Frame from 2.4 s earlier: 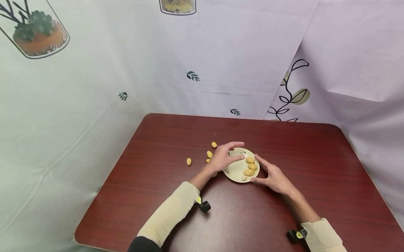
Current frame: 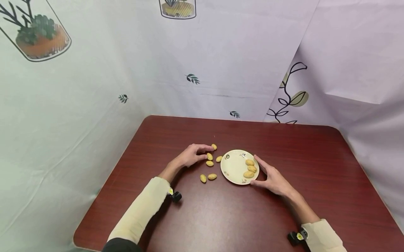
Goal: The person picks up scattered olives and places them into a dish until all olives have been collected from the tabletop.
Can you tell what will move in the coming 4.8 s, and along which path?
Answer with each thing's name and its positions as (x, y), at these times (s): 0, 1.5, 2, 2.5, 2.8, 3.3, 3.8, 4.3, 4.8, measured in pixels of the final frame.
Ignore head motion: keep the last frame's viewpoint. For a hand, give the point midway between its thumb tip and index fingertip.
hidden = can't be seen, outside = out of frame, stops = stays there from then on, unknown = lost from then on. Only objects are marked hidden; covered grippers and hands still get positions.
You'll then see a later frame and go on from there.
yellow olive: (210, 157) (209, 154) (209, 153) (213, 148) (218, 147) (228, 147) (236, 148) (243, 152) (246, 155)
left hand: (208, 154) (208, 155) (208, 153) (212, 149) (218, 147) (228, 147) (236, 149) (243, 152) (247, 155)

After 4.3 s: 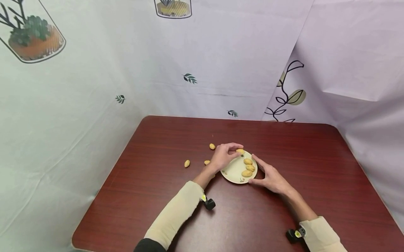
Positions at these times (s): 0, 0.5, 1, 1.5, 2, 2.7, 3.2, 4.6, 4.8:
left hand: (241, 151) (245, 154) (245, 156) (245, 156) (244, 153) (233, 149) (218, 149) (190, 160) (188, 162)

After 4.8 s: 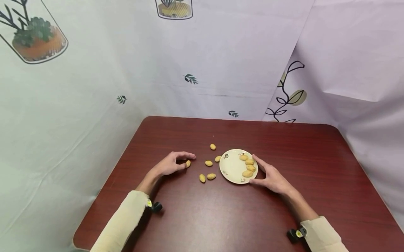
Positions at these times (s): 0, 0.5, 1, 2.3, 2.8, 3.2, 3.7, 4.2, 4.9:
yellow olive: (188, 164) (188, 163) (188, 162) (194, 152) (204, 150) (216, 148) (229, 151) (236, 151) (239, 155)
left hand: (188, 162) (189, 164) (189, 164) (194, 153) (205, 151) (216, 148) (230, 151) (237, 152) (239, 153)

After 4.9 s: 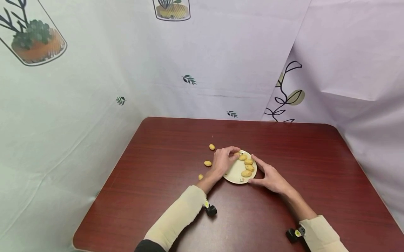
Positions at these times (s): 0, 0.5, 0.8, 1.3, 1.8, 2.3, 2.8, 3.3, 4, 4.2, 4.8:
left hand: (238, 153) (238, 154) (237, 152) (235, 149) (232, 148) (223, 148) (211, 151) (207, 159) (209, 165) stops

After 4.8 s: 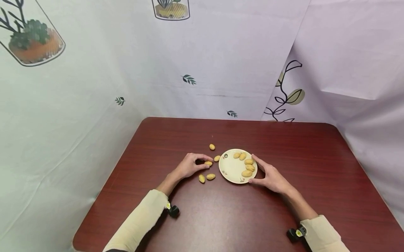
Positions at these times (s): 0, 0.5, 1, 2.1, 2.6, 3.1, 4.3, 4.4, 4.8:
yellow olive: (208, 163) (210, 159) (216, 154) (238, 158) (241, 163) (243, 166) stops
left hand: (209, 165) (211, 161) (217, 156) (238, 158) (242, 164) (243, 168) (237, 161) (235, 158) (223, 150)

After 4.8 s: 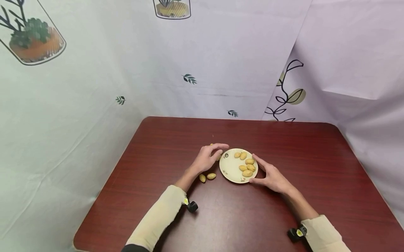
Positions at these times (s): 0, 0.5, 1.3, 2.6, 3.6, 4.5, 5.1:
yellow olive: (218, 158) (218, 158) (218, 158) (217, 157) (220, 151) (236, 155) (241, 160)
left hand: (224, 150) (215, 151) (216, 158) (215, 157) (219, 152) (234, 156) (239, 160)

